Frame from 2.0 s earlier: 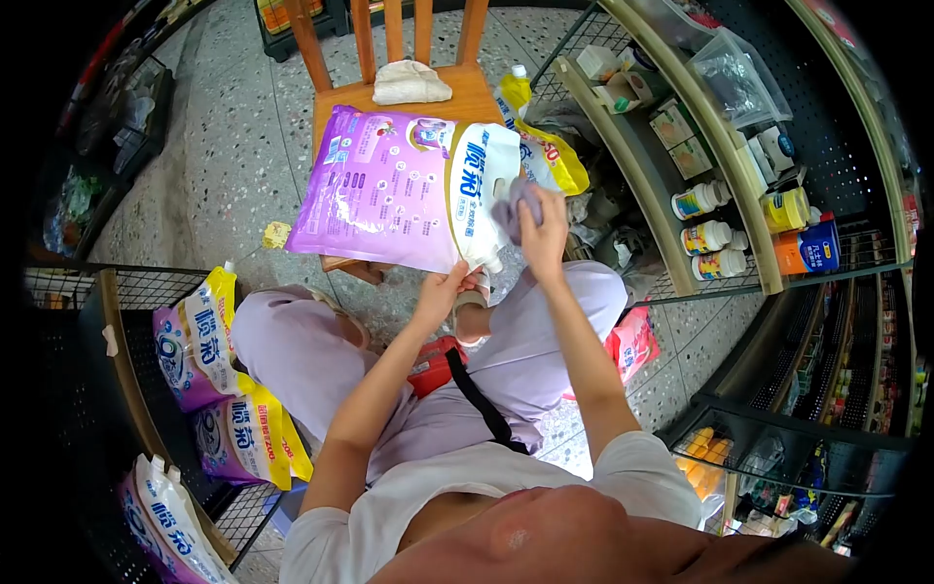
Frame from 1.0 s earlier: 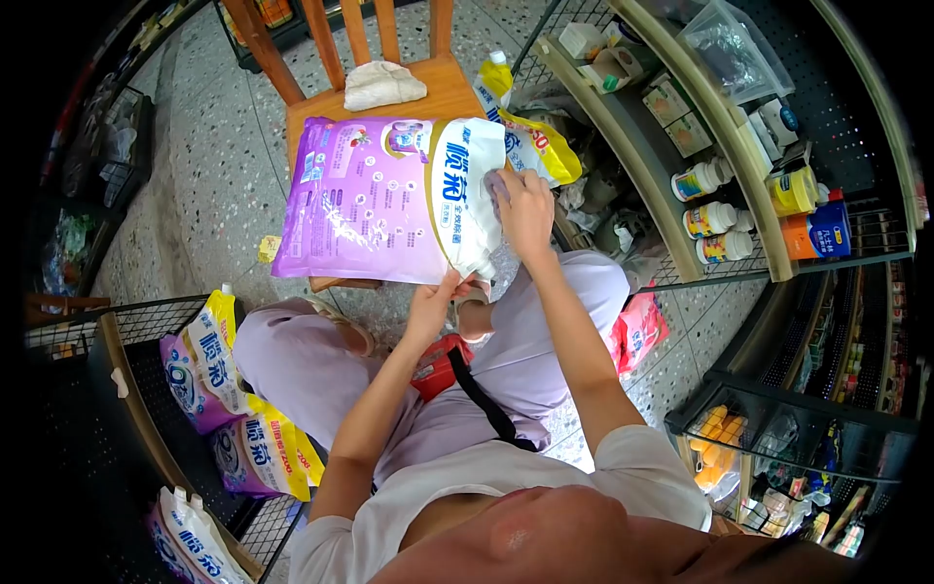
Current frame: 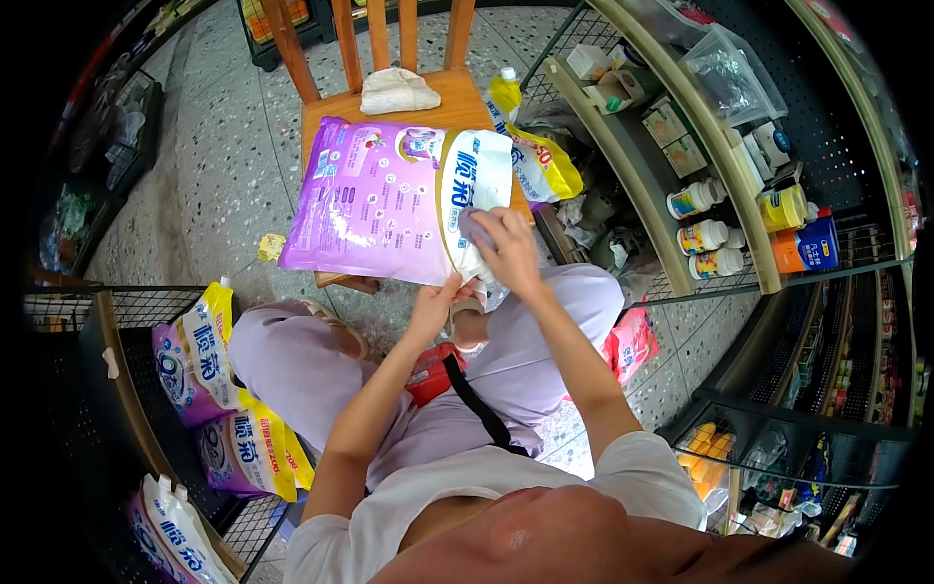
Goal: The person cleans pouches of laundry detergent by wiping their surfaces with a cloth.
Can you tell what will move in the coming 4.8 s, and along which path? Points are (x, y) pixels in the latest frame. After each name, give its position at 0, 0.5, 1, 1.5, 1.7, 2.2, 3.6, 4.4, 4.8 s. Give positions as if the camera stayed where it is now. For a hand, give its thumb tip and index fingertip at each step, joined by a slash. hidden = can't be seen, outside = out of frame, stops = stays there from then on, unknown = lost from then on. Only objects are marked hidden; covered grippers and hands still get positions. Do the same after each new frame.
purple and white detergent pouch: (398, 200) (398, 203) (396, 203) (398, 203) (396, 203) (388, 221) (421, 231) (421, 272) (396, 297)
grey-purple cloth: (476, 226) (483, 180) (485, 133) (469, 105) (455, 97) (476, 101) stops
left hand: (457, 272)/(471, 280) (456, 276)/(470, 284) (456, 276)/(470, 282) (456, 276)/(469, 284) (452, 281)/(465, 285) (417, 312)/(430, 313) (518, 294)/(518, 275) (364, 286)/(369, 268) (321, 329)/(316, 304)
right hand: (483, 237)/(482, 214) (482, 186)/(483, 168) (484, 135)/(486, 125) (470, 108)/(467, 99) (449, 102)/(446, 93) (408, 142)/(407, 115) (415, 269)/(403, 256) (375, 278)/(362, 267) (346, 283)/(332, 274)

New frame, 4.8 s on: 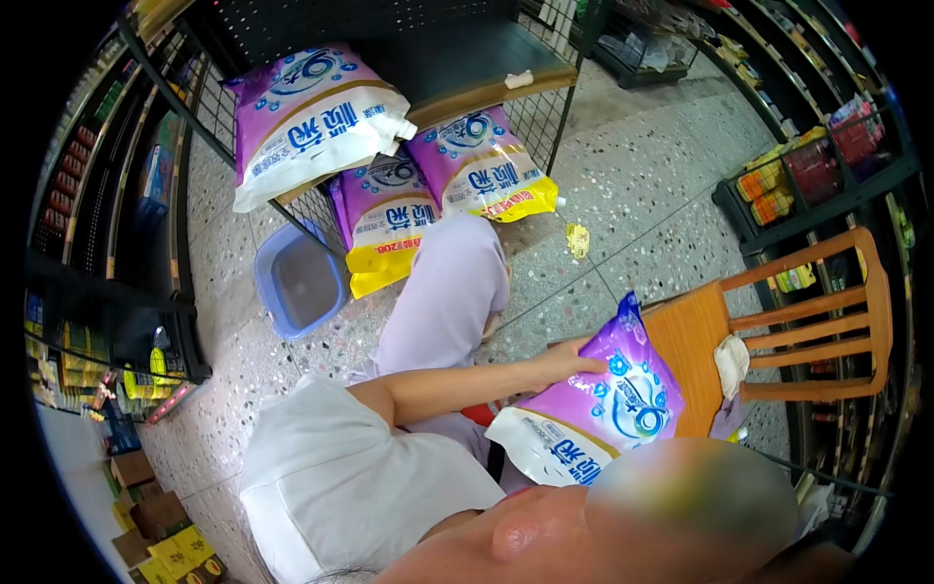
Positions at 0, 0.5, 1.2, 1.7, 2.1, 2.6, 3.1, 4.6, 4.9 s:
purple and white detergent pouch: (601, 406) (507, 190) (313, 94) (316, 97) (333, 101) stops
pink detergent pouch: (529, 556) (529, 556) (529, 556) (529, 556) (529, 556) (529, 556) (510, 540) outside (711, 539)
left hand: (609, 369)/(613, 352) (419, 129)/(425, 123) (290, 92)/(274, 76) (289, 96)/(274, 80) (434, 108)/(432, 79) (679, 404)/(686, 392) (657, 443)/(660, 431) (646, 403)/(648, 397) (649, 351)/(654, 348)
right hand: (624, 373)/(624, 355) (537, 194)/(530, 174) (419, 85)/(414, 93) (402, 110)/(411, 106) (618, 261)/(616, 248) (639, 548)/(646, 542) (504, 555)/(505, 569) outside outside

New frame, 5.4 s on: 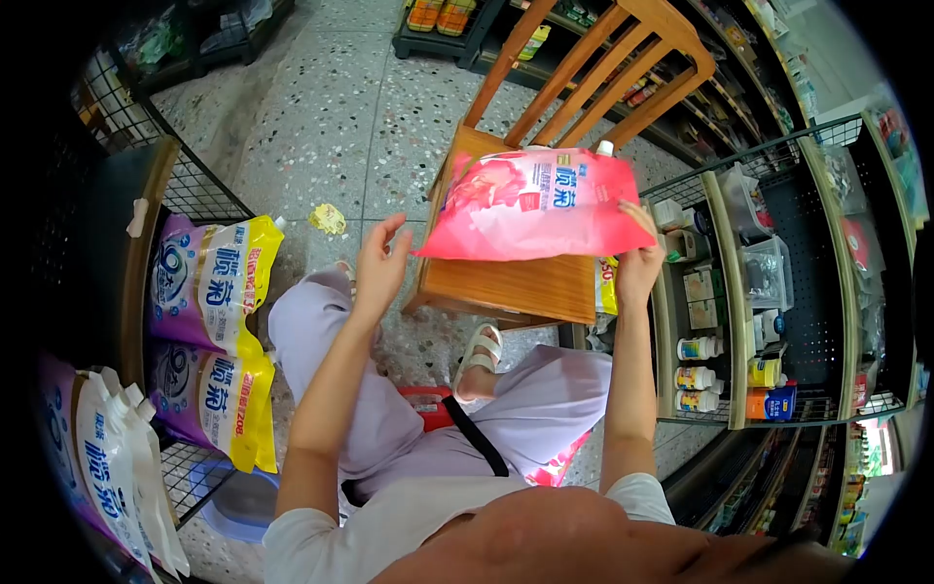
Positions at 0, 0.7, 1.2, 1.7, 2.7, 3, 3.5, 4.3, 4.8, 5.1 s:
grey-purple cloth: (591, 210) (591, 210) (591, 210) (591, 210) (591, 210) (591, 210) (591, 210) (609, 193) (576, 201) (572, 184)
pink detergent pouch: (534, 204) (525, 251) (493, 266) (486, 263) (479, 260) (497, 260) (515, 257) (514, 249) (506, 248) (503, 247)
left hand: (405, 233)/(401, 220) (442, 245)/(417, 215) (400, 247)/(377, 227) (401, 329)/(424, 327) (386, 221)/(400, 230) (413, 183)/(421, 200) (448, 166)/(452, 177) (447, 168)/(436, 166) (443, 183)/(432, 174) (441, 190)/(431, 181)
right hand: (625, 225)/(619, 209) (570, 340)/(565, 318) (448, 361)/(458, 347) (519, 183)/(520, 178) (545, 250)/(544, 262) (562, 279)/(555, 289) (579, 287)/(570, 300) (609, 193)/(608, 194) (580, 196)/(584, 185) (578, 181)/(590, 168)

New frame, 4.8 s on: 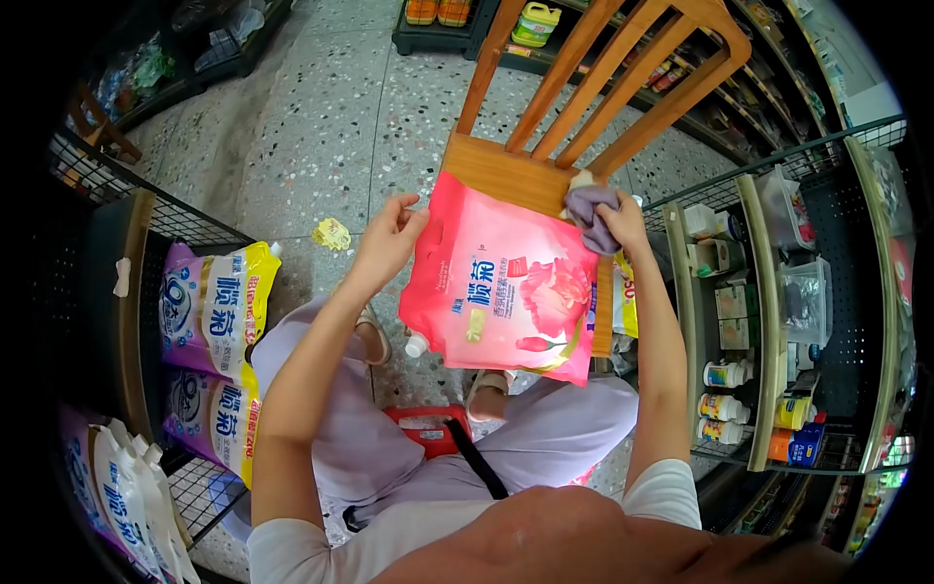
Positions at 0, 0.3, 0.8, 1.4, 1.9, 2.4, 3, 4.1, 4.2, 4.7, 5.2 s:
grey-purple cloth: (593, 215) (588, 195) (586, 313) (485, 332) (447, 344) (415, 331) (406, 271) (424, 342) (429, 349) (446, 371) (447, 383)
left hand: (425, 214)/(416, 200) (425, 221)/(416, 207) (413, 284)/(395, 261) (427, 344)/(419, 346) (413, 341)/(420, 347) (410, 346)/(413, 352) (411, 348)/(417, 349) stops
right hand: (598, 208)/(603, 194) (595, 191)/(609, 174) (601, 312)/(622, 281) (481, 354)/(498, 312) (459, 362)/(446, 329) (433, 342)/(410, 317) (427, 281)/(407, 253) (441, 358)/(425, 331) (447, 368)/(430, 341) (462, 391)/(443, 366) (462, 407)/(447, 374)

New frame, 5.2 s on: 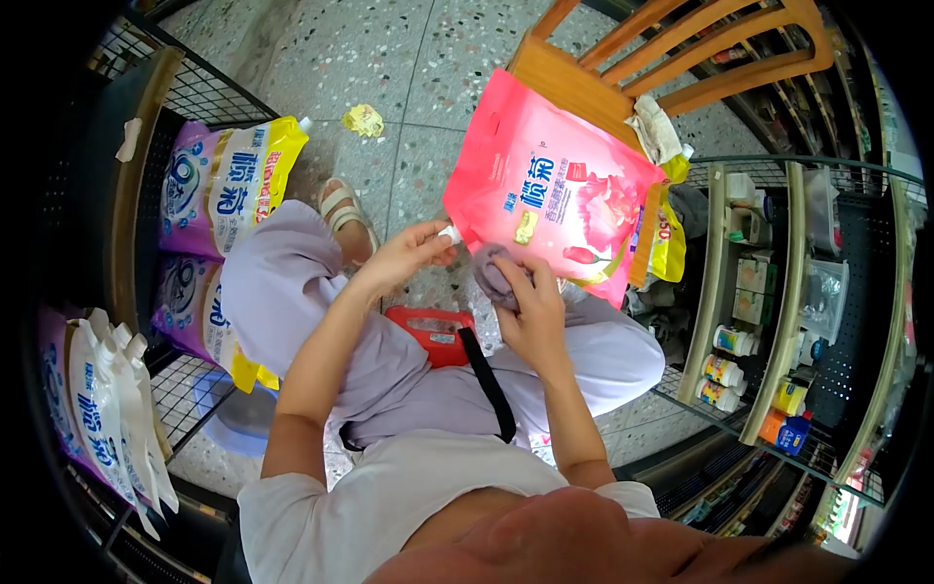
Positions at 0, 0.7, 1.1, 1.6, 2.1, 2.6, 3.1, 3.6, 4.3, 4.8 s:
grey-purple cloth: (498, 273) (480, 279) (491, 216) (499, 158) (522, 109) (536, 89) (472, 145) (482, 101) (507, 49) (483, 229)
right hand: (505, 303)/(501, 262) (493, 302)/(483, 267) (501, 245)/(501, 206) (515, 164)/(509, 141) (528, 118)/(530, 96) (543, 93)/(546, 77) (489, 159)/(473, 127) (496, 112)/(490, 93) (517, 60)/(515, 44) (488, 253)/(488, 223)

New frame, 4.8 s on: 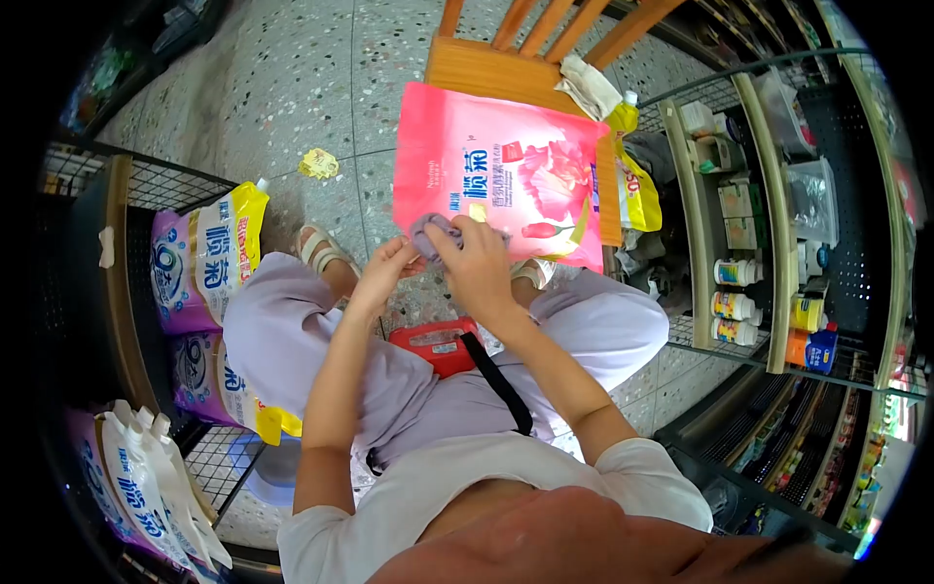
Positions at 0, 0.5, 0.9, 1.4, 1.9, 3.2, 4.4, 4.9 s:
grey-purple cloth: (433, 235) (463, 250) (503, 251) (494, 233) (464, 211) (473, 86) (454, 168) (449, 119)
left hand: (414, 242)/(423, 249) (411, 238)/(421, 242) (409, 238)/(417, 246) (449, 254)/(456, 274) (454, 255)/(459, 276) (455, 252)/(462, 274) stops
right hand: (446, 256)/(435, 228) (476, 270)/(459, 246) (514, 273)/(505, 245) (502, 263)/(501, 224) (479, 234)/(468, 200) (481, 99)/(478, 77) (472, 179)/(458, 157) (465, 126)/(455, 107)

